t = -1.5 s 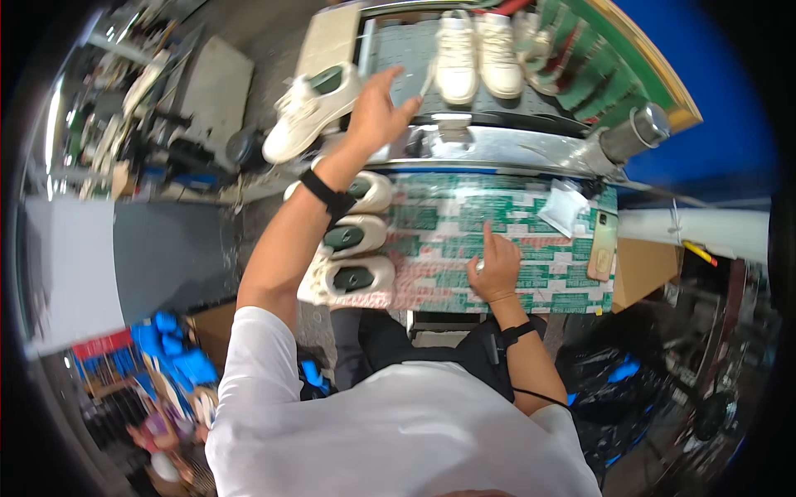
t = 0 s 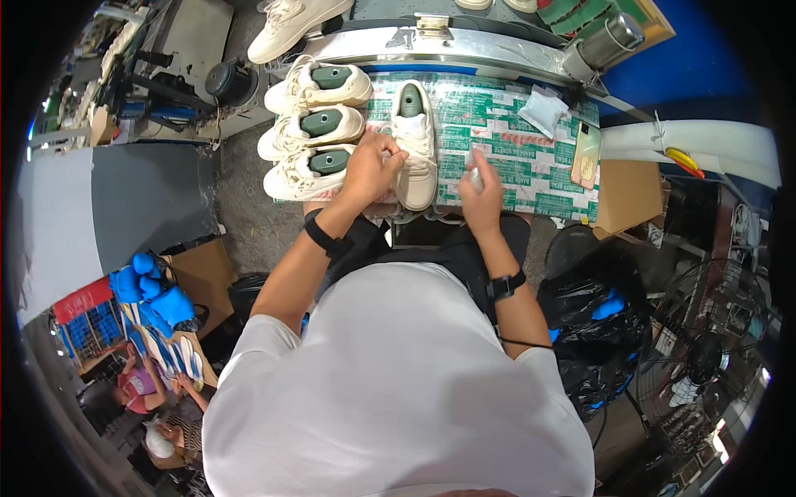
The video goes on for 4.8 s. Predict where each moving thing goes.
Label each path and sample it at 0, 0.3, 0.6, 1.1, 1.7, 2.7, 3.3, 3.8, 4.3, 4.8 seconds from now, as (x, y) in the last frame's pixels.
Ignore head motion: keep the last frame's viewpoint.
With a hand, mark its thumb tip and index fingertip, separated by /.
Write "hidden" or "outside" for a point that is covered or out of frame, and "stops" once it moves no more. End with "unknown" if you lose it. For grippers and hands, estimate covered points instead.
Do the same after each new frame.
cream sneaker with green last: (414, 144) (414, 145) (402, 154) (413, 145) (414, 148) (414, 145) (414, 145) (411, 145) (408, 127) outside
left hand: (403, 157)/(392, 150) (407, 126)/(403, 127) (389, 93)/(398, 85) (418, 130)/(415, 94) (418, 127)/(416, 95) (425, 123)/(412, 78) (426, 126)/(413, 82) (425, 124)/(396, 81) (405, 111)/(396, 92) outside
right hand: (467, 176)/(480, 151) (446, 197)/(452, 167) (427, 192)/(432, 154) (414, 183)/(414, 141) (417, 174)/(415, 141) (438, 189)/(445, 150) (420, 193)/(424, 152) (428, 210)/(428, 170) (475, 156)/(492, 128) (475, 166)/(486, 131)

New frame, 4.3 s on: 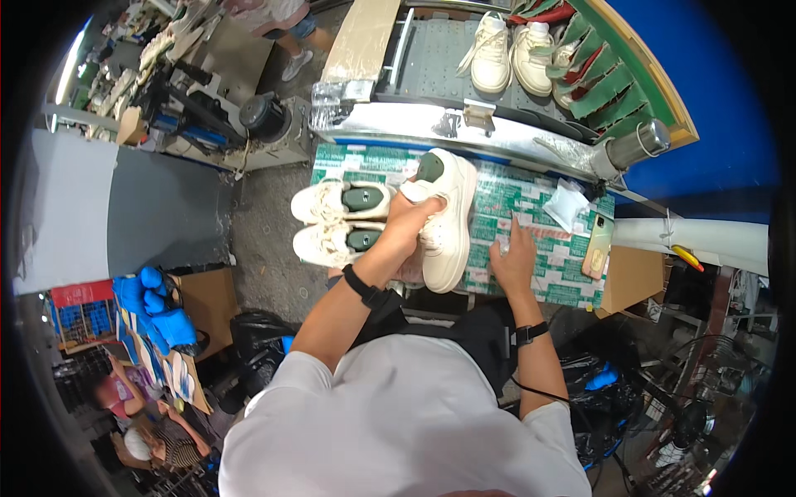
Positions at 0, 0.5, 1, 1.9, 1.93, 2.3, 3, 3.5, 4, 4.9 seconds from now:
cream sneaker with green last: (444, 217) (369, 25) (374, 11) stops
cream sneaker with green last: (490, 53) (490, 53) (496, 55) (459, 220) (458, 220) (458, 234) (462, 220) stops
left hand: (443, 201)/(435, 178) (363, 26)/(376, 3) (509, 63)/(488, 45) (471, 230)/(444, 204) (464, 231)/(440, 212) (447, 166)/(467, 160) (466, 196)/(465, 159) (463, 200)/(456, 158) (471, 203)/(461, 159) (478, 225)/(439, 182)
right hand: (497, 243)/(516, 217) (496, 252)/(511, 221) (495, 252)/(510, 220) (496, 236)/(513, 208) (496, 238)/(513, 211) (474, 276)/(491, 247) (411, 293)/(404, 260) (481, 289)/(491, 252) (468, 282)/(480, 246) (492, 257)/(509, 229)

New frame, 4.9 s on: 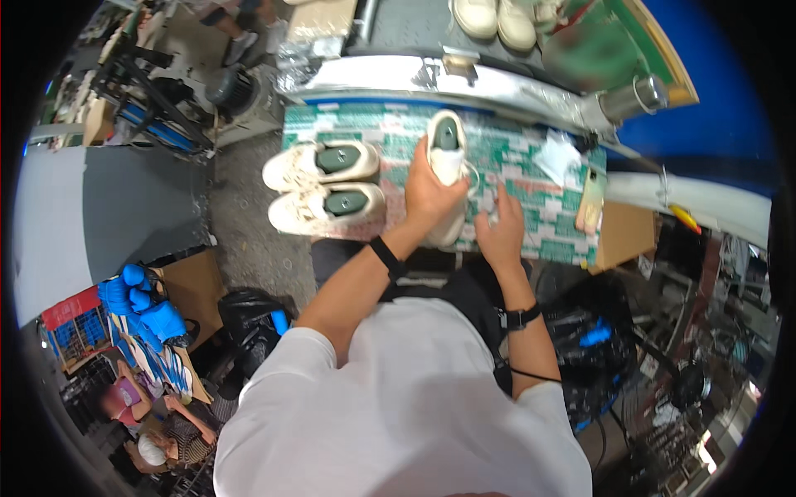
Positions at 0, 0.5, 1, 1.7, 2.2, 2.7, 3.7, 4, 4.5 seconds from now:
cream sneaker with green last: (445, 171) (353, 16) outside stops
cream sneaker with green last: (475, 16) (475, 16) (475, 16) (447, 81) (454, 182) (451, 178) (451, 185) stops
left hand: (465, 179)/(422, 136) (356, 16)/outside outside (451, 91)/(432, 59) (439, 189)/(420, 164) (459, 159)/(459, 119) (469, 159)/(460, 119) (466, 162)/(456, 133) (467, 162)/(448, 148)
right hand: (482, 213)/(499, 183) (490, 214)/(505, 182) (486, 219)/(501, 185) (483, 210)/(498, 178) (480, 221)/(503, 188) (442, 220)/(453, 181) (472, 236)/(487, 199) (473, 275)/(486, 234) (463, 255)/(477, 216)

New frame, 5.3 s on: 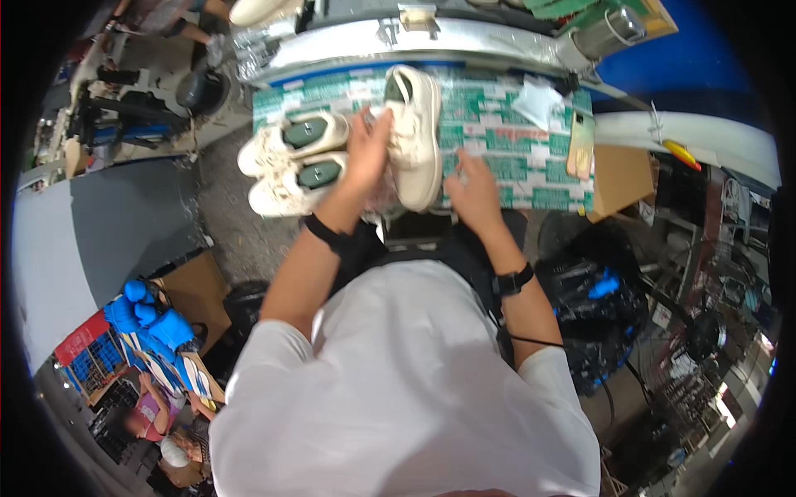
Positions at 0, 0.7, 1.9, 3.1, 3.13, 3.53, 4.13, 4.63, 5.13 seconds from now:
cream sneaker with green last: (413, 137) (279, 8) (253, 20) stops
cream sneaker with green last: outside outside outside (415, 139) (415, 140) (426, 131) (415, 144) stops
left hand: (399, 117)/(380, 109) (286, 12)/outside outside (401, 110)/(395, 76) (408, 116)/(404, 82) (418, 121)/(408, 82) (426, 123)/(405, 70) (428, 126)/(407, 78) (428, 124)/(406, 80)
right hand: (452, 179)/(462, 149) (459, 169)/(470, 134) (448, 174)/(456, 137) (412, 189)/(415, 146) (410, 188)/(412, 145) (381, 209)/(372, 173) (444, 216)/(451, 173) (430, 199)/(438, 158) (427, 217)/(436, 174)

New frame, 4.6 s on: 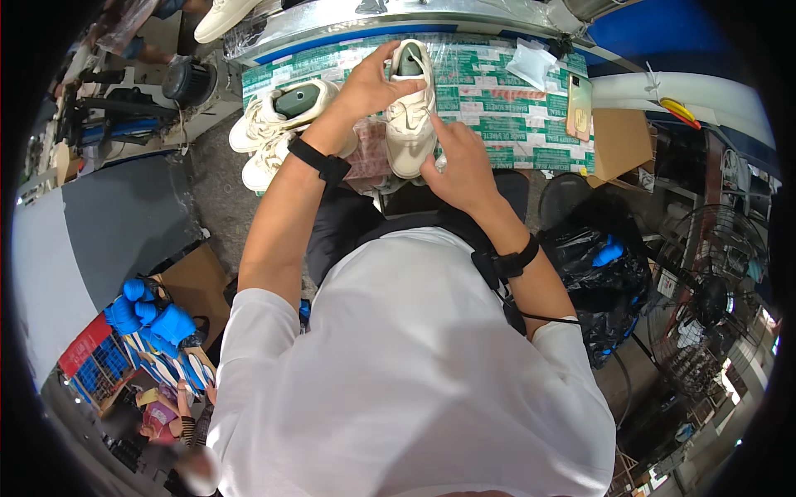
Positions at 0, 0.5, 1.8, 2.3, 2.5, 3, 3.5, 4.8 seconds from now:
cream sneaker with green last: (410, 109) (408, 109) (400, 95) (260, 30) (272, 23) (255, 32) stops
cream sneaker with green last: outside outside outside outside outside outside outside (400, 110)
left hand: (423, 86)/(398, 42) (423, 84)/(397, 44) (409, 81)/(378, 54) (249, 42)/(255, 1) (248, 41)/(237, 4) outside outside (405, 87)/(401, 66)
right hand: (429, 159)/(435, 117) (428, 177)/(434, 131) (466, 150)/(478, 116) (461, 151)/(476, 114) (460, 137)/(472, 100) (449, 132)/(458, 93) (450, 130)/(459, 92) (404, 150)/(399, 107)

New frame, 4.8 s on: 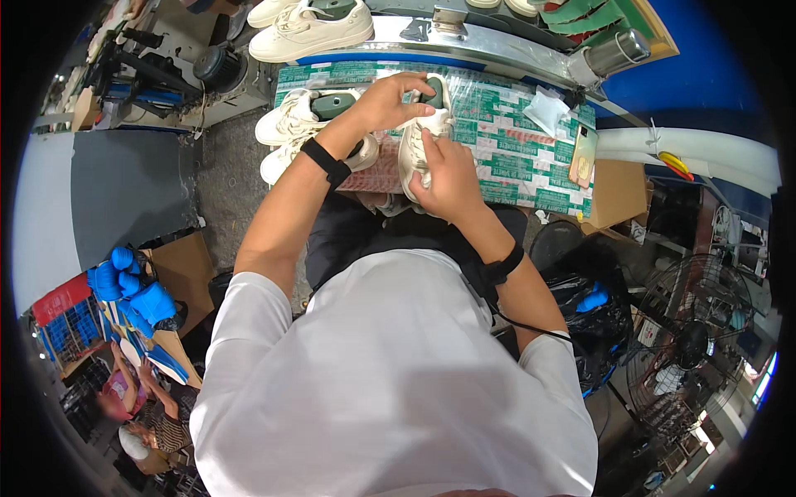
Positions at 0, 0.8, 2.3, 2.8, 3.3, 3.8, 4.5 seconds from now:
cream sneaker with green last: (424, 134) (423, 138) (425, 140) (426, 139) (422, 137) (438, 140) (458, 47)
left hand: (432, 114)/(432, 95) (432, 113)/(425, 92) (438, 118)/(431, 93) (436, 119)/(433, 92) (433, 116)/(429, 90) (459, 149)/(441, 113) (460, 70)/(442, 21)
right hand: (422, 172)/(425, 131) (450, 192)/(460, 150) (441, 179)/(453, 142) (428, 183)/(436, 142) (433, 202)/(438, 163) (476, 177)/(494, 152) (483, 173)/(503, 142)

